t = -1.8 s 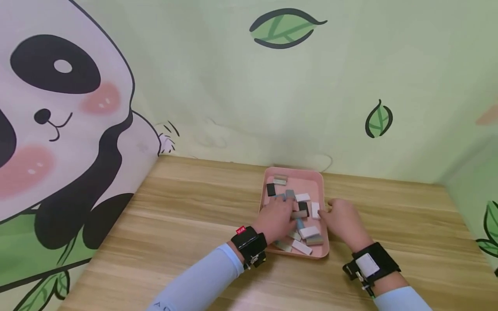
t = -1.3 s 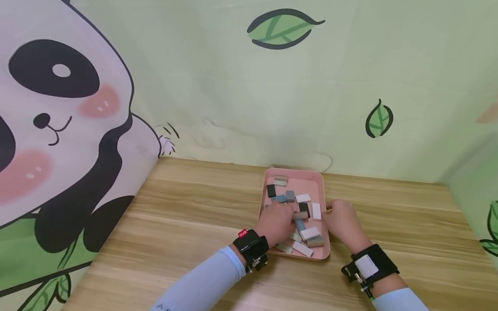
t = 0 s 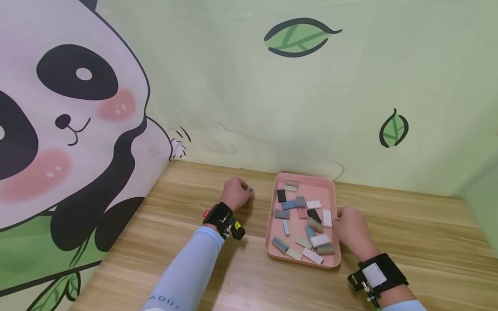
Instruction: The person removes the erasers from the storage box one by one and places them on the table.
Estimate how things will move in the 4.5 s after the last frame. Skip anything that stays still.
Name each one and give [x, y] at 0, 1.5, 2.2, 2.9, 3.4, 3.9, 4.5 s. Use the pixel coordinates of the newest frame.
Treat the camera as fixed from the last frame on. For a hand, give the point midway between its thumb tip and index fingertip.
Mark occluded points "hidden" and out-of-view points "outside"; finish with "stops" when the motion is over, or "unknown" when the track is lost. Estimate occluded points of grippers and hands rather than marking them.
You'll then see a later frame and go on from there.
light blue eraser: [286, 227] [286, 227] [279, 209] [271, 191] [232, 184] [236, 195] hidden
left hand: [248, 188] [286, 210] [287, 228] [269, 189] [234, 180] [234, 187] [232, 185]

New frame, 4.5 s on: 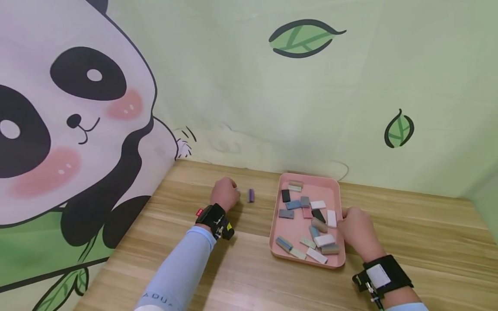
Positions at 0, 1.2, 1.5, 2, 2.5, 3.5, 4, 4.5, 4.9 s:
narrow teal-blue eraser: [284, 244] hidden hidden [289, 246] [286, 224] [225, 186] [227, 191] stops
left hand: [236, 185] [292, 234] [287, 239] [285, 238] [281, 222] [226, 184] [226, 190] [248, 179] [283, 199]

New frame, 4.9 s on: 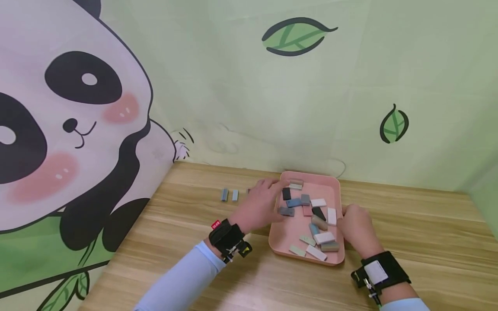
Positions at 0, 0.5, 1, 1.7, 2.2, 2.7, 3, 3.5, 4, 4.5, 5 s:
pale green eraser: [297, 251] [297, 251] [300, 251] [292, 237] [251, 182] [216, 185] [214, 190] [214, 189] [214, 193] stops
left hand: [281, 197] [297, 234] [295, 241] [287, 234] [250, 184] [216, 189] [213, 192] [216, 187] [267, 181] [294, 206] [290, 221]

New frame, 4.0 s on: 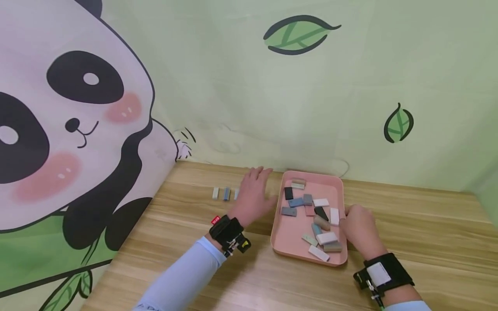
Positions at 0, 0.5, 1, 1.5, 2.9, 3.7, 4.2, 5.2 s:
wide gray eraser: [289, 211] hidden hidden hidden [240, 173] [205, 186] [206, 188] [204, 192]
left hand: [269, 181] [296, 206] [292, 221] [294, 226] [243, 171] [206, 183] [207, 185] [287, 190]

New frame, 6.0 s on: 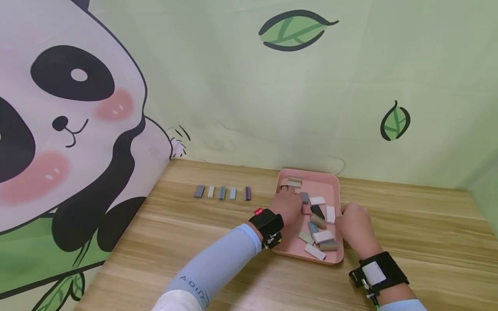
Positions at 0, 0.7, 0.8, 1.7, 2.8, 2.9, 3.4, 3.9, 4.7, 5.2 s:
wide blue eraser: hidden hidden [294, 222] [246, 194] hidden hidden [243, 211] stops
pale green eraser: [306, 238] [306, 238] [306, 238] [306, 238] [306, 238] [306, 238] [306, 238] [310, 240] [302, 228] [254, 189]
left hand: [292, 200] [289, 214] [288, 215] [242, 196] [254, 197] [266, 194] [303, 228] [300, 234] [295, 223] [255, 185]

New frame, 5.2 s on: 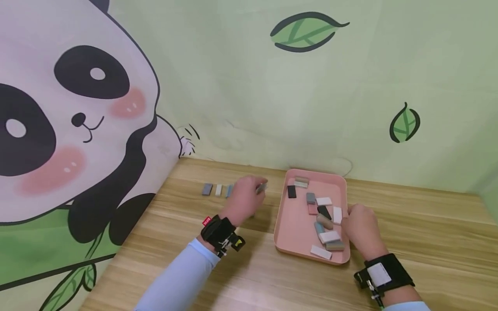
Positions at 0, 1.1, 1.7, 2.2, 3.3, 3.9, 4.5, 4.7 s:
pale green eraser: [261, 187] [238, 202] [236, 207] stops
long white eraser: [321, 252] [321, 252] [321, 252] [321, 252] [312, 245] [303, 232] [229, 189] [226, 197]
left hand: [262, 184] [238, 200] [291, 210] [308, 239] [307, 241] [298, 227] [231, 187] [227, 194]

